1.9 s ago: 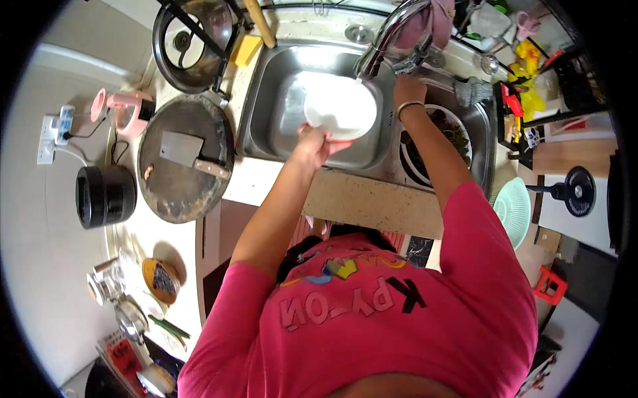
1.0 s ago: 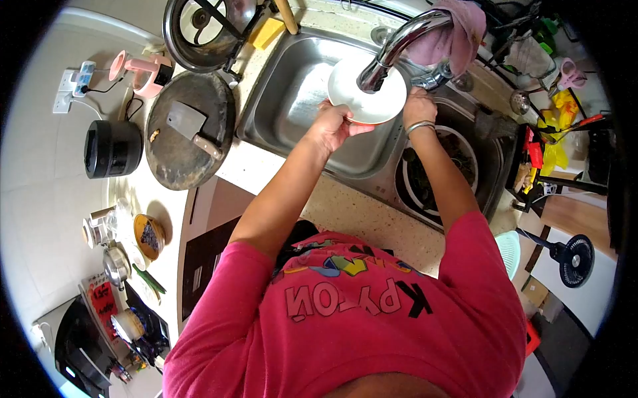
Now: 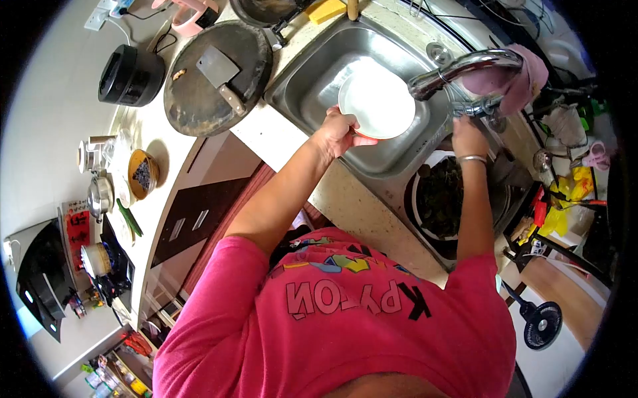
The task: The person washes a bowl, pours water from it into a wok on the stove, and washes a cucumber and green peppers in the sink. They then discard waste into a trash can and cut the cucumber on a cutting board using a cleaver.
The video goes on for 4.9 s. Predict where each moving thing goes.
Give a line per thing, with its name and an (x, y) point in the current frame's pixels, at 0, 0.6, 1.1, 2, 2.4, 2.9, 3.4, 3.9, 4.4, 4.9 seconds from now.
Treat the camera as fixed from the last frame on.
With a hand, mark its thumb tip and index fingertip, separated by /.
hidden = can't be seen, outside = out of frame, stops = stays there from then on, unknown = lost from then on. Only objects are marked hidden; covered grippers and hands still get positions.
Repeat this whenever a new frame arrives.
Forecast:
white bowl with red band: (377, 104) (216, 221) (150, 341) (121, 347) (103, 325) (93, 297) (90, 291) (89, 292) (117, 326) (161, 350)
left hand: (359, 123)/(355, 106) (224, 232)/(221, 206) (161, 346)/(168, 333) (265, 361)/(272, 359) (205, 377)/(206, 377) (192, 358)/(194, 357) (153, 349)/(154, 347) (160, 342)/(161, 340) (159, 333)/(161, 331) (164, 323)/(164, 321)
right hand: (456, 120)/(464, 123) (266, 207)/(262, 180) (151, 316)/(150, 306) (117, 329)/(119, 328) (102, 315)/(103, 312) (93, 290)/(90, 285) (87, 287)/(83, 284) (92, 295)/(93, 294) (118, 335)/(118, 328) (166, 361)/(167, 356)

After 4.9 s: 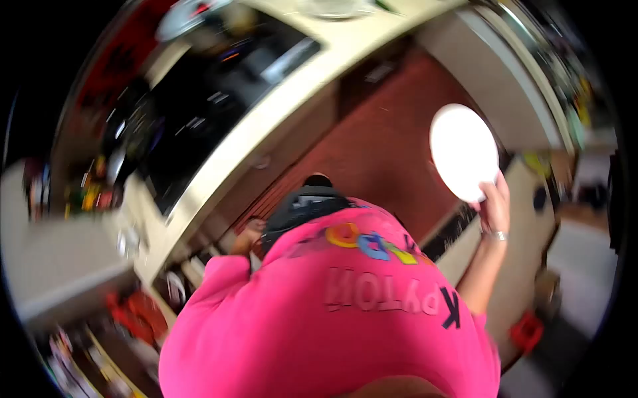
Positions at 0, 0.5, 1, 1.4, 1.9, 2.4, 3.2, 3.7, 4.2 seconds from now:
white bowl with red band: (464, 153) (524, 97) (547, 70) (531, 35) (513, 7) outside outside stops
left hand: (265, 230)/(266, 225) (350, 132)/(350, 133) (419, 55)/(420, 57) (459, 81)/(452, 83) outside outside outside outside outside
right hand: (484, 181)/(482, 162) (536, 117)/(533, 112) (557, 76)/(556, 74) (536, 32)/(537, 32) (523, 14)/(520, 13) outside outside outside outside

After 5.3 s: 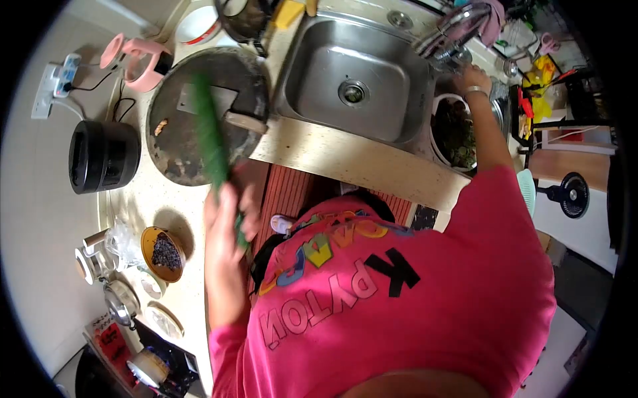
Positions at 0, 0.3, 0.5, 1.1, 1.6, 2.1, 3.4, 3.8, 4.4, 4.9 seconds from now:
chrome faucet handle: (451, 62) (443, 59) (443, 56) (443, 56) (443, 56) (443, 56) (443, 56) (433, 65) (442, 58) (442, 58)
green cucumber: (215, 154) (368, 81) (390, 76) (406, 98) (380, 68) (383, 75) (383, 84) (340, 82) (178, 139) (180, 147)
left hand: (225, 184)/(237, 168) (372, 72)/(383, 83) (394, 75)/(399, 84) (391, 44)/(393, 47) (390, 58)/(383, 71) (382, 66)/(378, 52) (402, 80)/(389, 74) (343, 96)/(331, 67) (188, 160)/(168, 159) (123, 256)/(113, 268)
right hand: (456, 78)/(467, 65) (433, 75)/(451, 71) (407, 69)/(405, 69) (423, 82)/(412, 92) (395, 58)/(384, 70) (388, 64)/(382, 70) (376, 50)/(374, 61) (406, 66)/(405, 66) (410, 79)/(408, 68) (335, 82)/(337, 80)

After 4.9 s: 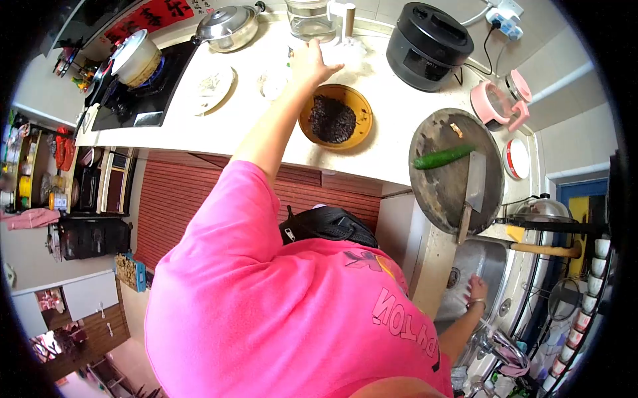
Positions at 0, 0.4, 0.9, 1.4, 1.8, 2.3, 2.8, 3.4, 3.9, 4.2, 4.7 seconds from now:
clear plastic bag: (339, 57) (347, 40) (515, 163) (522, 252) (504, 296) (477, 307) (479, 290) (476, 281) (472, 281) (469, 270) (458, 274)
bunch of small green peppers: hidden hidden hidden (497, 263) (498, 282) (492, 286) (493, 285) (487, 292) (481, 298) (485, 302) (453, 335)
left hand: (346, 67)/(323, 43) (374, 22)/(367, 24) (577, 176)/(565, 161) (496, 226)/(483, 248) (512, 268)/(504, 270) (503, 273)/(501, 283) (504, 280)/(505, 282) (491, 294)/(496, 291) (493, 291)/(504, 280) (502, 273)/(506, 261) (452, 290)/(479, 283)
right hand: (473, 278)/(473, 277) (500, 231)/(501, 225) (496, 200)/(529, 193) (525, 294)/(530, 273) (485, 367)/(495, 362) (487, 316)/(486, 314) (503, 287)/(503, 282) (501, 300)/(497, 289) (501, 297)/(494, 282) (495, 297)/(496, 288) (458, 326)/(457, 324)

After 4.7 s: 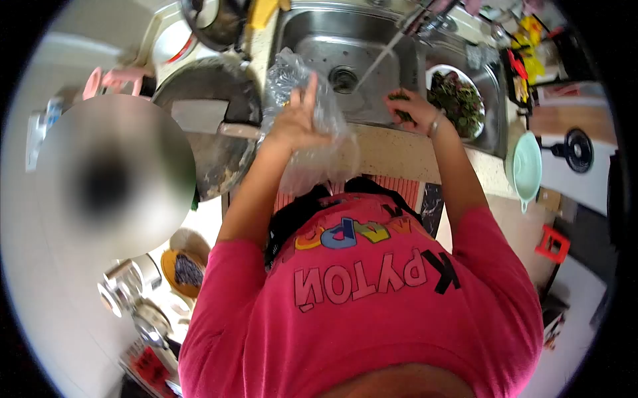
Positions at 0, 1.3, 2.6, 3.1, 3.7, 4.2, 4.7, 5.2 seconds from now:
clear plastic bag: (304, 124) (541, 245) (465, 121) (482, 122) (479, 121) (479, 121) hidden hidden
bunch of small green peppers: (403, 107) (545, 251) (511, 190) (521, 198) (533, 198) (571, 192) (530, 192) (381, 51)
left hand: (323, 138)/(314, 88) (549, 246)/(555, 240) (472, 135)/(473, 124) (495, 130)/(488, 118) (507, 139)/(505, 136) (577, 197)/(578, 187) (518, 251)/(518, 243) (421, 224)/(416, 215)
right hand: (387, 103)/(387, 99) (544, 245)/(546, 243) (508, 187)/(505, 186) (518, 195)/(517, 194) (532, 192)/(530, 192) (575, 184)/(572, 184) (535, 179)/(530, 182) (372, 29)/(372, 37)

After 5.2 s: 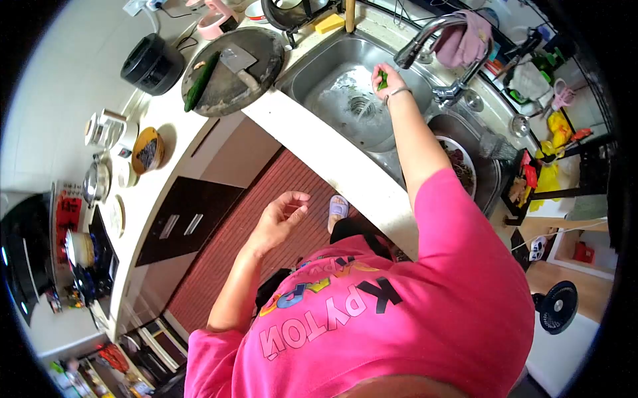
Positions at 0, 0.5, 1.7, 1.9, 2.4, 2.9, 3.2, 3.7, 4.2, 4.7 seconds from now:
chrome faucet handle: (441, 95) (441, 95) (437, 78) stops
bunch of small green peppers: (382, 80) (383, 76) (389, 75) (375, 69) (366, 66) (360, 65) (358, 71) (357, 90) (362, 61) (361, 58)
left hand: (307, 208)/(309, 200) (379, 63)/(378, 57) (398, 65)/(402, 69) (382, 56)/(385, 59) (378, 61)/(381, 62) (367, 69)/(374, 60) (369, 71)/(375, 77) (368, 82)/(371, 90) (365, 50)/(377, 58) (369, 47)/(376, 53)
right hand: (382, 59)/(379, 65) (393, 63)/(382, 61) (413, 90)/(420, 79) (389, 74)/(391, 83) (372, 74)/(374, 75) (372, 63)/(370, 67) (368, 66)/(373, 70) (371, 75)/(376, 75) (370, 69)/(365, 74) (367, 68)/(365, 66)

